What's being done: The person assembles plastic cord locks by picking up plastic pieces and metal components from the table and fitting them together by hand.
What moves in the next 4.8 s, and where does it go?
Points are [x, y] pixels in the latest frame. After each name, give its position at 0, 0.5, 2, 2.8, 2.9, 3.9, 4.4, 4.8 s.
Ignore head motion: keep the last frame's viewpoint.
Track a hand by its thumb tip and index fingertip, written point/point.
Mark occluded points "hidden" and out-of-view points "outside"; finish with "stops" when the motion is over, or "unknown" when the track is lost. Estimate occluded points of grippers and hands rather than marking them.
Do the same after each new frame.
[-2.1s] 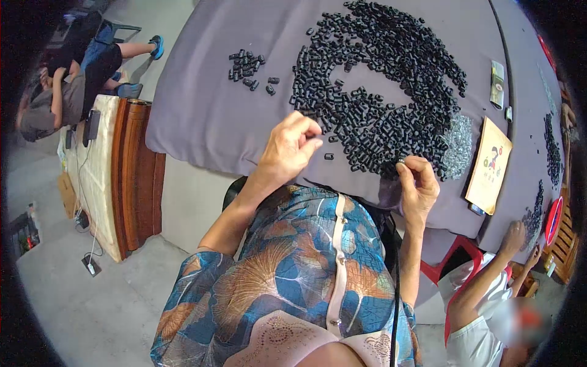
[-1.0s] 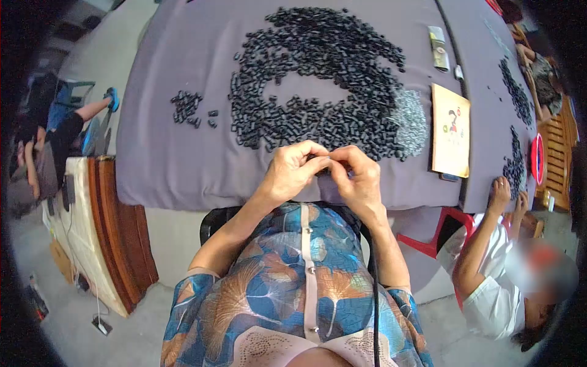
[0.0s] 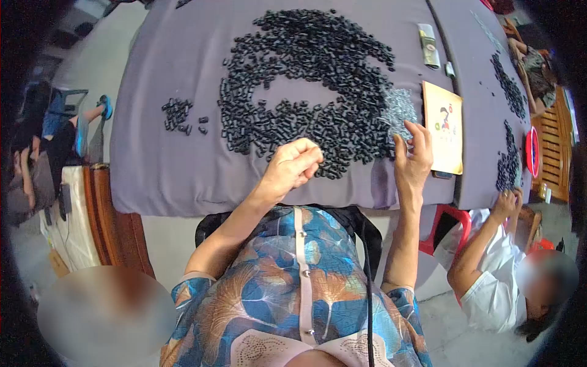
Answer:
black plastic cord lock body: hidden hidden [309, 167] [291, 160] [291, 162] [284, 154] [282, 151] [286, 154]
black plastic cord lock plunger: hidden hidden hidden hidden hidden hidden [294, 140] [292, 152]
left hand: [318, 147]/[319, 160] [312, 147]/[313, 159] [310, 171]/[310, 159] [296, 163]/[302, 152] [295, 165]/[301, 157] [280, 157]/[286, 151] stops
right hand: [400, 137]/[406, 124] [319, 155]/[317, 152] [319, 167]/[317, 164] [303, 166]/[298, 159] [301, 167]/[297, 161] [293, 104]/[300, 101] [299, 131]/[298, 127] [296, 154]/[291, 147]

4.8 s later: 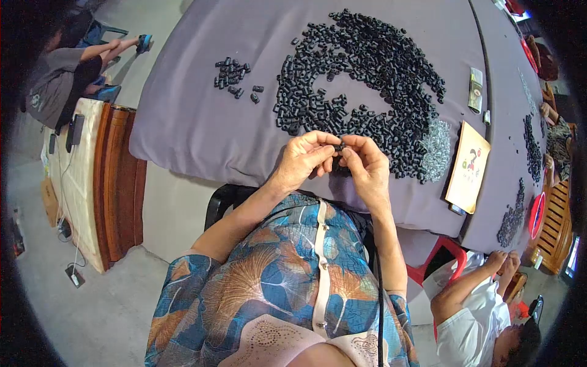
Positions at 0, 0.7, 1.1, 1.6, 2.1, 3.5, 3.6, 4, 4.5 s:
black plastic cord lock body: [337, 147] [337, 152] [340, 155] [340, 151] [339, 151] [328, 147] [329, 150] [327, 155] [335, 152]
left hand: [332, 146]/[338, 142] [333, 151]/[337, 148] [335, 155]/[337, 155] [336, 149]/[338, 148] [334, 148]/[335, 147] [327, 146]/[328, 136] [327, 149]/[329, 140] [326, 146]/[329, 144] [330, 139]/[337, 141]
right hand: [347, 150]/[344, 143] [343, 153]/[341, 151] [344, 156]/[342, 154] [344, 152]/[342, 148] [343, 151]/[340, 147] [332, 157]/[331, 149] [329, 161]/[328, 149] [321, 164]/[323, 146] [330, 157]/[336, 146]

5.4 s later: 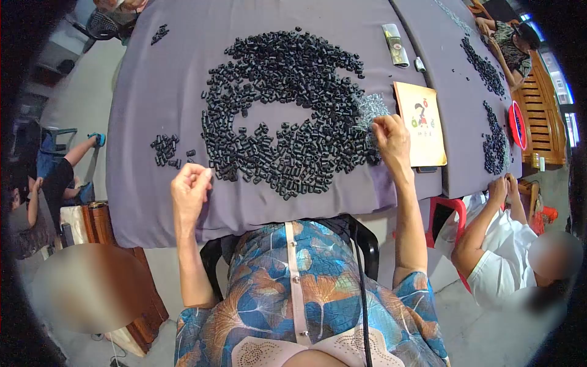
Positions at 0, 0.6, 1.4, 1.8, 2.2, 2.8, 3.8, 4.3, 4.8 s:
small metal spring: hidden hidden [280, 179] [290, 178] [293, 187] [291, 187] [290, 187] [292, 181] [279, 172]
left hand: [209, 170]/[207, 174] [192, 164]/[191, 168] [278, 179]/[279, 183] [237, 129]/[233, 131] [251, 111]/[238, 112] [253, 116]/[243, 113] [258, 111]/[251, 110] [261, 153]/[262, 144] [271, 177]/[275, 170]
right hand: [376, 126]/[378, 122] [375, 123]/[377, 124] [287, 183]/[283, 180] [297, 181]/[296, 178] [300, 188]/[298, 185] [298, 190]/[297, 187] [297, 190]/[297, 187] [299, 184]/[298, 180] [286, 174]/[285, 170]

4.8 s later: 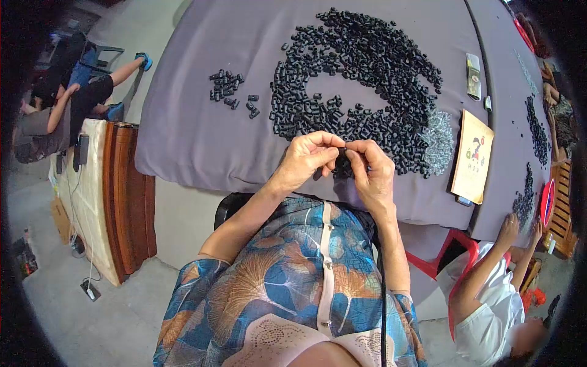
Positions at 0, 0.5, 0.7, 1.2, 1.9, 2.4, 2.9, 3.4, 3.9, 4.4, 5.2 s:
black plastic cord lock body: [342, 150] [342, 152] [343, 148] [341, 148] [329, 150] [291, 140] [290, 141] [292, 140] [293, 139] [320, 127] [332, 132]
left hand: [336, 150]/[341, 145] [335, 153]/[339, 147] [341, 153]/[345, 145] [332, 142]/[334, 139] [320, 148]/[327, 144] [284, 137]/[287, 134] [284, 138]/[287, 136] [285, 138]/[289, 136] [286, 139]/[290, 135] [312, 128]/[314, 122] [325, 134]/[327, 127]
right hand: [352, 154]/[353, 149] [350, 155]/[352, 151] [351, 154]/[350, 149] [350, 156]/[350, 150] [329, 155]/[334, 152] [327, 94]/[325, 90] [349, 88]/[345, 82] [353, 85]/[350, 81] [346, 82]/[345, 78] [332, 136]/[330, 130] [340, 138]/[340, 132]

